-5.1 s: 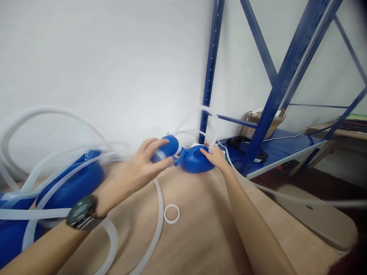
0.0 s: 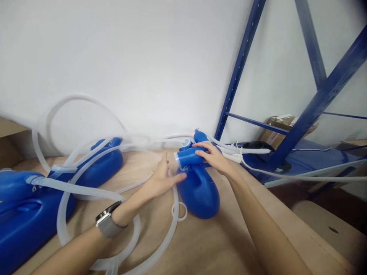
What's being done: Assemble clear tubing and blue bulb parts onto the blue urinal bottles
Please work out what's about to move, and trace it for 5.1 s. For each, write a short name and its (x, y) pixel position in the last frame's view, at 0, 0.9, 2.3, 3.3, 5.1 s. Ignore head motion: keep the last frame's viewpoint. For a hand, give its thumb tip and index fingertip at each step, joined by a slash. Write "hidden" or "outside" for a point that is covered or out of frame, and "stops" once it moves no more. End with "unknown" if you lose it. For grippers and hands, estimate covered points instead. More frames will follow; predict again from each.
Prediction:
blue urinal bottle: (199, 191) (199, 191) (190, 189) (183, 194) (193, 185)
blue bulb funnel with handle: (192, 157) (181, 155) (171, 247) stops
white plastic ring: (179, 212) (161, 194) (160, 170) (159, 186) (167, 165)
left hand: (186, 172)/(171, 151) (161, 199)/(161, 201) (164, 174)/(167, 164) (160, 159)/(174, 159) unknown
right hand: (195, 150)/(192, 146) (183, 168)/(186, 143) (180, 186)/(174, 177) (184, 197)/(174, 185) (185, 177)/(182, 172)

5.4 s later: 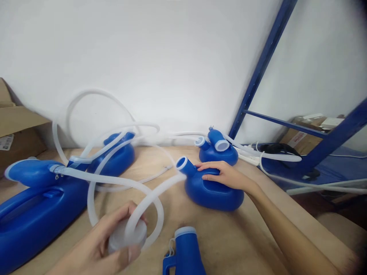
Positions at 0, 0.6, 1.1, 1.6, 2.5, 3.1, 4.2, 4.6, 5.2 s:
blue urinal bottle: (213, 187) (219, 183) (220, 184) (215, 190) (215, 190) (214, 191) (214, 191) (214, 191) (216, 194)
clear corrugated tube with cap: (158, 191) (163, 136) (157, 130) (177, 137) (184, 140) (181, 138) (177, 137) (178, 138) (180, 140)
left hand: (132, 250)/(145, 219) (138, 140)/(145, 142) (145, 138)/(152, 143) (187, 148)/(185, 152) (180, 167)/(189, 160) (183, 178)/(186, 164) (190, 178)/(187, 164) (195, 172)/(185, 169) (192, 162)/(186, 168)
right hand: (202, 177)/(197, 171) (207, 169)/(202, 164) (209, 170)/(203, 164) (206, 179)/(198, 172) (205, 178)/(198, 170) (204, 182)/(197, 172) (203, 182)/(196, 171) (203, 181)/(196, 172) (203, 185)/(195, 171)

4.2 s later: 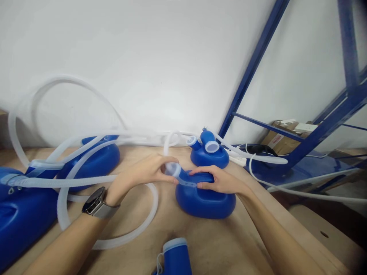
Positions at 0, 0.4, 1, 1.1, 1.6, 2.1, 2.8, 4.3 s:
clear corrugated tube with cap: (168, 138) (169, 139) (171, 141) (169, 142) (167, 142) (171, 142) (173, 142) (155, 137)
left hand: (181, 183)/(178, 167) (187, 176)/(176, 172) (183, 166)/(177, 171) (177, 170)/(177, 168) (175, 170)/(178, 168) (187, 165)/(182, 167) (188, 169)/(182, 167) (157, 184)/(153, 150)
right hand: (195, 186)/(187, 174) (195, 186)/(187, 175) (194, 190)/(186, 174) (193, 185)/(186, 174) (197, 170)/(189, 177) (189, 177)/(187, 171) (188, 175)/(186, 172) (195, 169)/(193, 166)

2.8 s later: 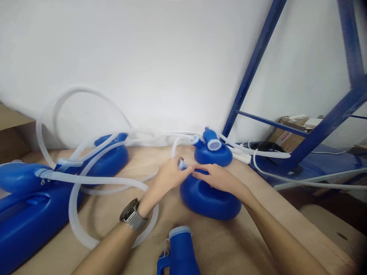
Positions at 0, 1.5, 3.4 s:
blue urinal bottle: (210, 196) (215, 189) (214, 182)
blue bulb funnel with handle: (182, 252) (182, 252) (219, 193)
clear corrugated tube with cap: (177, 141) (160, 137) (143, 135)
left hand: (191, 165)/(186, 164) (163, 179)/(159, 149) (171, 180)/(172, 188)
right hand: (192, 171)/(190, 169) (198, 166)/(196, 164) (216, 212)/(199, 170)

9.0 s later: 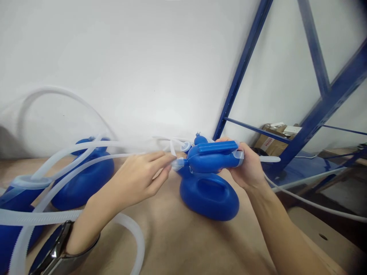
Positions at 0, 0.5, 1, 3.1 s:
blue bulb funnel with handle: (213, 157) (209, 159) (208, 162) (218, 188)
left hand: (168, 165)/(176, 160) (177, 167)/(179, 161) (171, 167)/(169, 173) (184, 162)/(172, 185)
right hand: (227, 142)/(217, 144) (223, 142)/(215, 146) (223, 148)/(214, 149) (245, 189)/(228, 165)

